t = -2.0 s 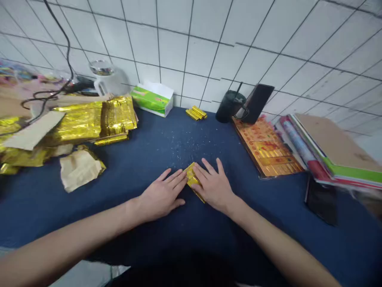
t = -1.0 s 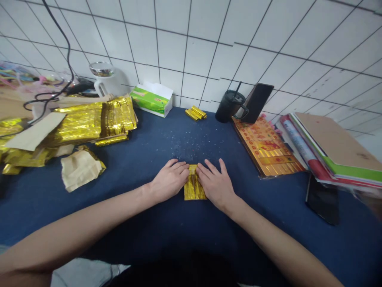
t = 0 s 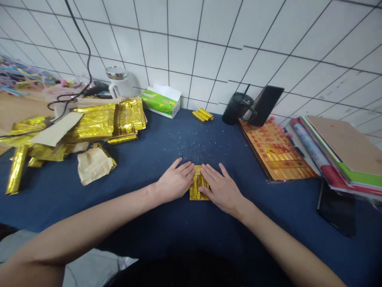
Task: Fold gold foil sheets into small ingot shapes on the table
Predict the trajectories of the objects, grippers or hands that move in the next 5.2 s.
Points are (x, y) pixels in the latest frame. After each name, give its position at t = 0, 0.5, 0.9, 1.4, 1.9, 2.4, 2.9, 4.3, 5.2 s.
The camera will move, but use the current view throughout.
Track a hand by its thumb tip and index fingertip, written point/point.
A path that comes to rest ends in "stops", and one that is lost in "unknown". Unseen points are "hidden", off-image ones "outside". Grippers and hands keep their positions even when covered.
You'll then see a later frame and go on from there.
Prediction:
left hand: (192, 180)/(196, 172) (193, 185)/(198, 167) (195, 183)/(200, 165) (199, 193)/(203, 164) (199, 195)/(206, 167) unknown
right hand: (199, 187)/(200, 170) (202, 183)/(204, 167) (202, 181)/(204, 166) (203, 182)/(204, 166) (212, 176)/(209, 165) (207, 189)/(207, 166) (204, 188)/(203, 164) (207, 186)/(205, 166) (217, 182)/(206, 169)

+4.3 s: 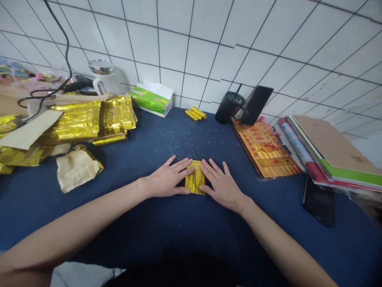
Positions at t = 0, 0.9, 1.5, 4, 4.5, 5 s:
left hand: (189, 192)/(196, 169) (182, 179)/(196, 170) (176, 180)/(197, 176) (179, 182)/(197, 177) (183, 180)/(194, 169) (184, 182)/(194, 169)
right hand: (200, 186)/(199, 166) (211, 182)/(199, 170) (206, 185)/(197, 171) (220, 232)/(207, 213) (200, 189)/(199, 166) (190, 190)/(191, 165)

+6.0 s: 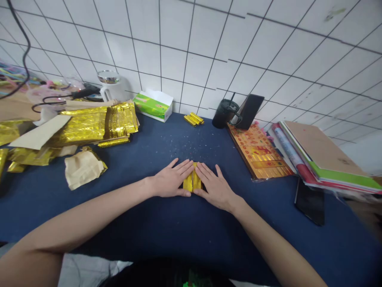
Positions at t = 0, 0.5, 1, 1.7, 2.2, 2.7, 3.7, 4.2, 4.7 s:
small folded gold foil sheet: (193, 178) (191, 179) (193, 178) (191, 174) (190, 175) (190, 174) (192, 169) stops
left hand: (193, 195)/(196, 168) (189, 195)/(194, 168) (188, 194)/(194, 168) (184, 181)/(189, 165) (178, 178)/(190, 169) (176, 180)/(185, 177) (183, 173)/(185, 172) (187, 173)/(190, 173) (186, 177)/(191, 174)
right hand: (194, 191)/(194, 168) (193, 185)/(192, 165) (199, 185)/(195, 168) (198, 182)/(195, 166) (208, 181)/(196, 172) (200, 187)/(192, 185) (199, 174)/(196, 171) (199, 173)/(197, 170) (199, 175)/(199, 168)

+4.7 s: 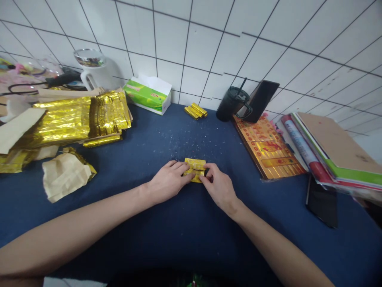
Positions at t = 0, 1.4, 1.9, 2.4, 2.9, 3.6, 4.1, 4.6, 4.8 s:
left hand: (188, 180)/(194, 176) (189, 180)/(194, 175) (188, 179)/(194, 174) (189, 200)/(195, 174) (189, 199)/(196, 173) (205, 212)/(202, 169) (199, 207)/(197, 168) stops
right hand: (203, 176)/(203, 168) (205, 174)/(200, 169) (206, 174)/(201, 173) (206, 174)/(201, 164) (191, 191)/(197, 166) (191, 193)/(197, 167) (191, 194)/(198, 166) (194, 191)/(202, 165) (189, 185)/(197, 160)

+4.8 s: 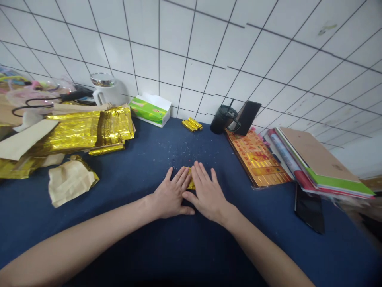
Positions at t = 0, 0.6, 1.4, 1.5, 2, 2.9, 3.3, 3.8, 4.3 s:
left hand: (196, 213)/(194, 176) (202, 208)/(195, 172) (190, 206)/(190, 174) (188, 203)/(191, 175) unknown
right hand: (186, 192)/(193, 168) (190, 195)/(194, 173) (188, 195)/(194, 170) (182, 196)/(189, 169) (192, 201)/(197, 177) (189, 203)/(197, 176) (190, 200)/(196, 177) (187, 209)/(187, 190) (193, 200)/(190, 189)

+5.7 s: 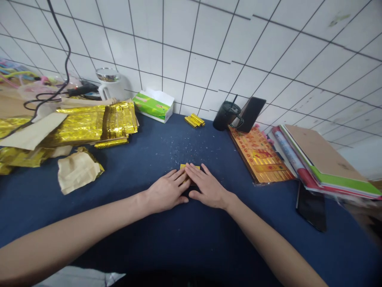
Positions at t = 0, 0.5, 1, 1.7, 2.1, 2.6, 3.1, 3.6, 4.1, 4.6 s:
left hand: (187, 200)/(192, 180) (189, 209)/(193, 184) (197, 225)/(195, 185) (196, 224)/(195, 184) (196, 224)/(197, 186) (196, 224)/(195, 186) (185, 203)/(180, 173) (181, 210)/(188, 175) (187, 206)/(192, 176) (188, 209)/(190, 180)
right hand: (188, 196)/(186, 168) (188, 193)/(187, 166) (190, 192)/(187, 166) (195, 182)/(186, 170) (183, 196)/(178, 169) (183, 186)/(179, 166) (182, 178)/(183, 159) (181, 183)/(183, 160) (181, 185)/(184, 159) (189, 182)/(192, 153)

